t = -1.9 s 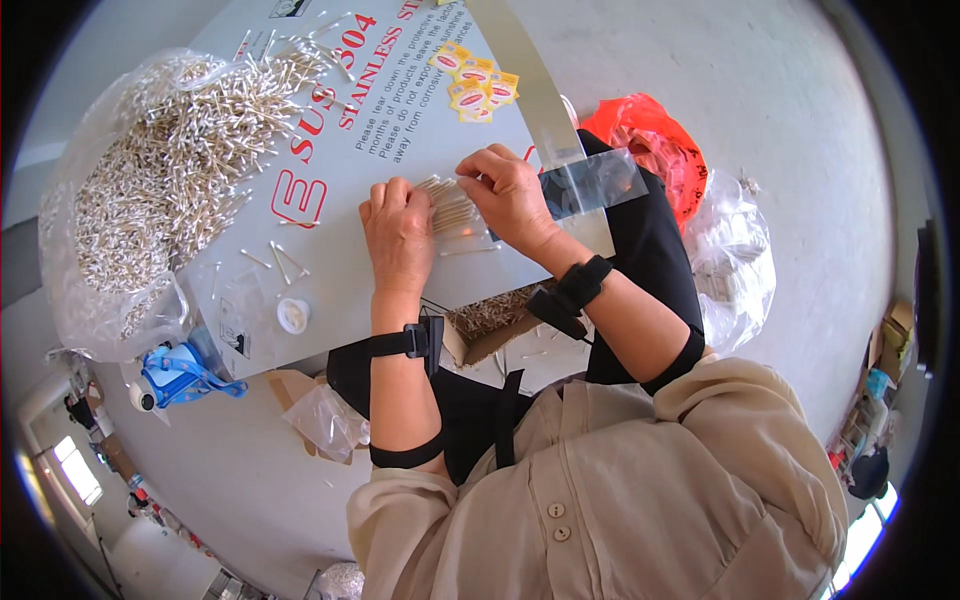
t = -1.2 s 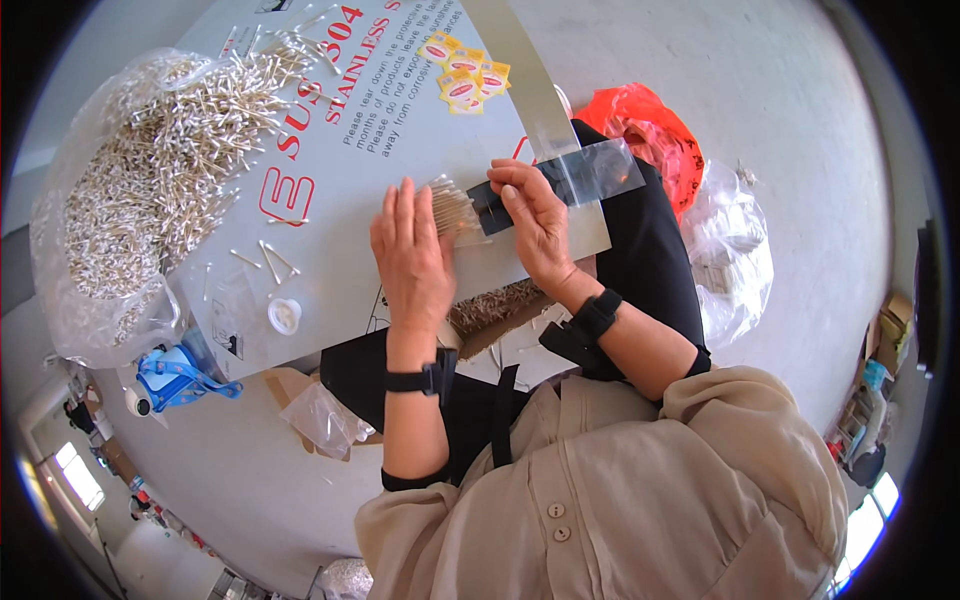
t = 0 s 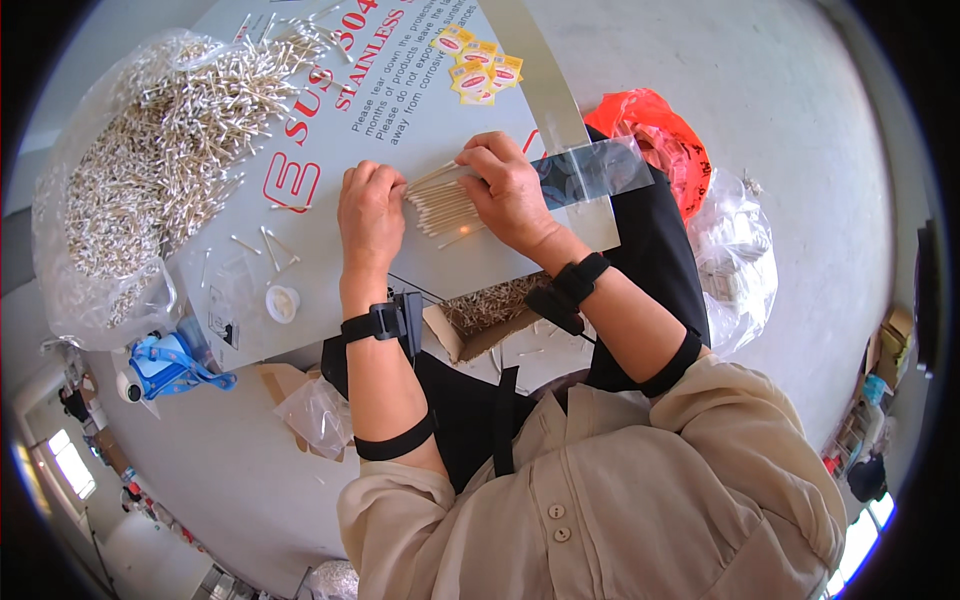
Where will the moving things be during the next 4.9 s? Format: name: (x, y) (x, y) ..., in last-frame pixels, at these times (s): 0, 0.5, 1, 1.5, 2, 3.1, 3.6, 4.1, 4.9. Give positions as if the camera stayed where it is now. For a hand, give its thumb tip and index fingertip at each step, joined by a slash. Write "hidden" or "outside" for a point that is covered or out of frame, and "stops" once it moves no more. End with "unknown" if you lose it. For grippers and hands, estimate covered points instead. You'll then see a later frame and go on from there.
single cotton swab: hidden hidden hidden (434, 165) (431, 161) (435, 153) (426, 232) (461, 282) (464, 283)
left hand: (397, 191)/(399, 182) (382, 178)/(374, 152) (391, 221)/(372, 200) (402, 226)/(382, 203) (401, 227)/(381, 203) (396, 205)/(381, 186) (424, 238)/(414, 232) (455, 283)/(451, 283) (460, 288)/(453, 289)
right hand: (471, 178)/(461, 160) (466, 155)/(459, 134) (458, 191)/(451, 168) (456, 193)/(445, 155) (452, 191)/(442, 147) (451, 149)/(447, 139) (442, 235)/(453, 232) (474, 286)/(483, 282) (466, 287)/(471, 288)

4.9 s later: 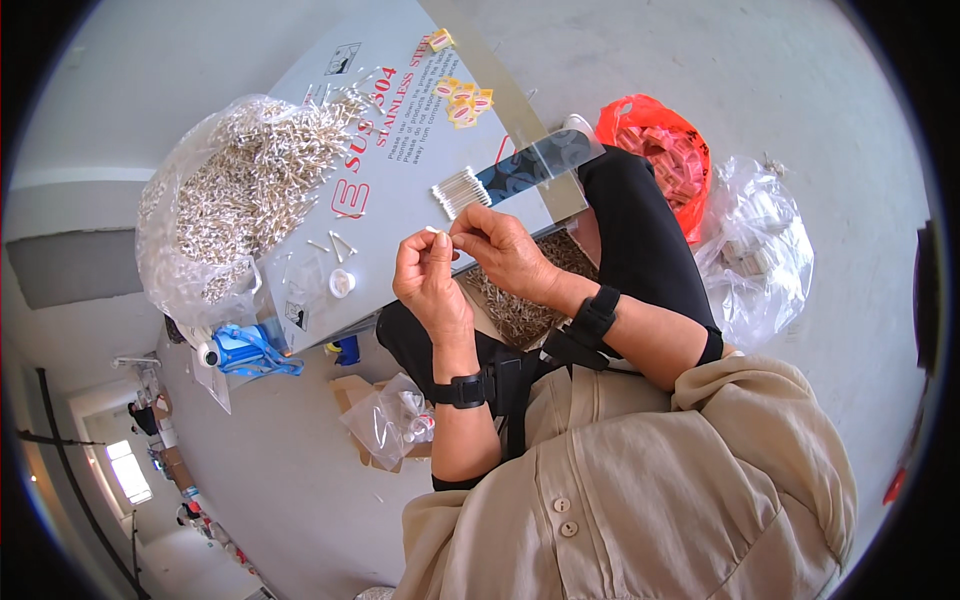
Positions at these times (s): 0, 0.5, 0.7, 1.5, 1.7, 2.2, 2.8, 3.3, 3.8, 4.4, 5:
single cotton swab: (447, 234) (448, 234) (448, 236) (452, 244) (452, 243) (453, 243) (466, 245) (455, 176) (457, 183) hidden hidden
left hand: (440, 234)/(437, 236) (436, 232)/(436, 229) (434, 234)/(436, 230) (413, 235)/(440, 240) (410, 236)/(437, 241) (447, 237)/(441, 238) (473, 245)/(462, 246) (442, 249)/(440, 249) (418, 196)/(414, 187) (419, 177)/(422, 162) (420, 193)/(412, 179)
right hand: (451, 239)/(457, 243) (457, 239)/(461, 240) (456, 240)/(463, 241) (462, 244)/(465, 241) (460, 247)/(463, 243) (464, 243)/(468, 243) (473, 253)/(470, 245) (471, 169)/(467, 168) (461, 176)/(464, 174) (461, 168)/(454, 160) (488, 162)/(484, 152)

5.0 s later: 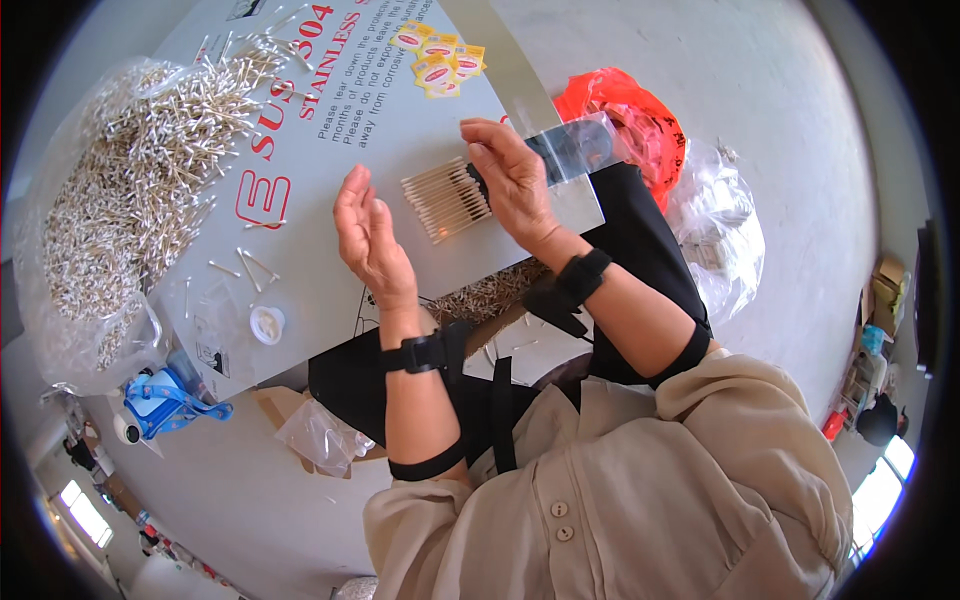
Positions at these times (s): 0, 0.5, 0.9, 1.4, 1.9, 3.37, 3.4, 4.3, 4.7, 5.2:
left hand: (376, 196)/(357, 170) (482, 239)/(442, 178) (482, 237)/(441, 177) unknown
right hand: (472, 148)/(465, 134) (493, 209)/(490, 203) (494, 219)/(491, 212) (492, 209)/(490, 204) (490, 206)/(482, 191) (485, 202)/(478, 182) (486, 202)/(477, 182) (484, 200)/(481, 188) (485, 191)/(475, 175) (476, 183)/(470, 172)

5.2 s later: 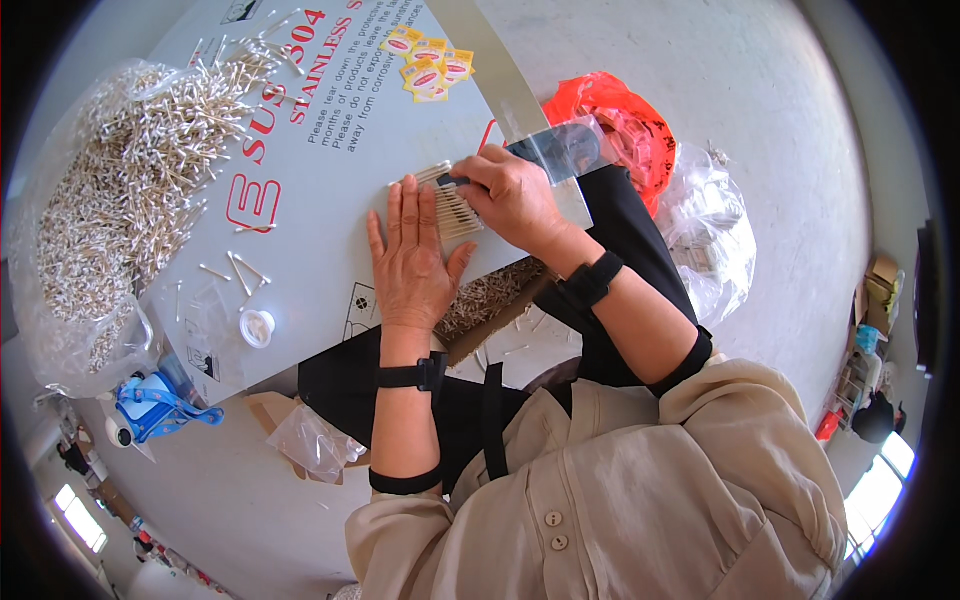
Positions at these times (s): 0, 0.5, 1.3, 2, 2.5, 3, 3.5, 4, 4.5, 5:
row of cotton swabs: (446, 206) (449, 213) (430, 218) (441, 211) (487, 181) (491, 178) (492, 172) (510, 164) (512, 167) (529, 162)
clear plastic sleeve: (569, 150) (569, 150) (569, 150) (569, 150) (569, 150) (569, 147) (562, 150) (541, 151) stops
small bunch of cotton swabs: (427, 172) (397, 154) stops
left hand: (471, 241)/(426, 184) (462, 239)/(424, 183) (388, 199)/(391, 172) (407, 208)/(387, 184) (458, 180)/(430, 153) (526, 209)/(474, 155) (525, 203)/(477, 150) (536, 187)/(482, 142) (541, 197)/(495, 146) (553, 189)/(515, 137)
right hand: (466, 186)/(460, 175) (451, 135)/(443, 125) (506, 179)/(491, 157) (463, 180)/(450, 148) (515, 136)/(502, 112) (537, 164)/(542, 164) (524, 159)/(526, 154) (536, 159)/(540, 156) (536, 162)/(540, 158) (532, 153)/(543, 159)

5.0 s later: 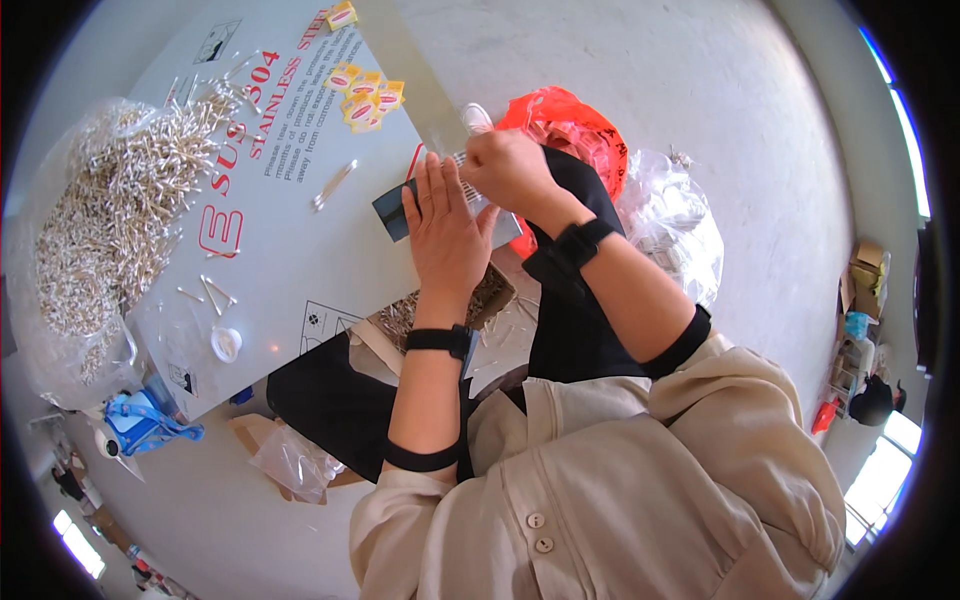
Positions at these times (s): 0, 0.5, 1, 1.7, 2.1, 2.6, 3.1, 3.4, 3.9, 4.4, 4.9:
left hand: (488, 204)/(446, 158) (425, 188)/(387, 164) (425, 186)/(387, 162) (419, 183)/(386, 160) (481, 213)/(429, 166) (440, 204)/(391, 179) (409, 187)/(374, 164) (422, 174)/(387, 152) (473, 199)/(430, 155) (331, 139)/(311, 123) (329, 129)/(318, 128)
right hand: (467, 171)/(479, 176) (487, 154)/(481, 160) (477, 157)/(473, 162) (470, 159)/(464, 167) (479, 174)/(475, 174) (478, 184)/(479, 185) (480, 155)/(475, 166) (471, 160)/(468, 169) (470, 177)/(467, 174) stops

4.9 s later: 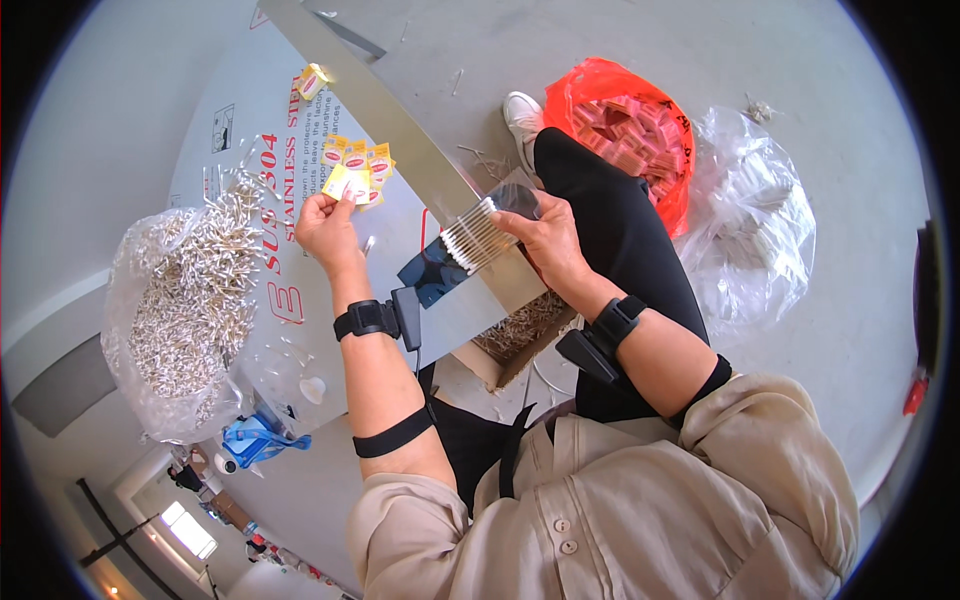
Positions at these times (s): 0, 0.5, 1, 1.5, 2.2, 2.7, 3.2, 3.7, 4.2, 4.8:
yellow paper label: (346, 184) (359, 229) (453, 257) (460, 252) (476, 241) (480, 237) (477, 236) (482, 234) (484, 228) hidden
left hand: (350, 192)/(339, 195) (336, 240)/(339, 246) (440, 256)/(437, 265) (447, 249)/(448, 247) (447, 238)/(445, 233) (450, 238)/(443, 226) (497, 264)/(423, 242) (509, 258)/(431, 234) (510, 258)/(436, 233) (367, 269)/(363, 269)
right hand: (492, 216)/(493, 213) (487, 212)/(492, 210) (488, 212)/(489, 210) (488, 213)/(489, 210) (488, 213)/(488, 210) (488, 214)/(487, 212) (495, 193)/(493, 207) (491, 194)/(495, 208) (494, 191)/(495, 205) (451, 268)/(435, 250)

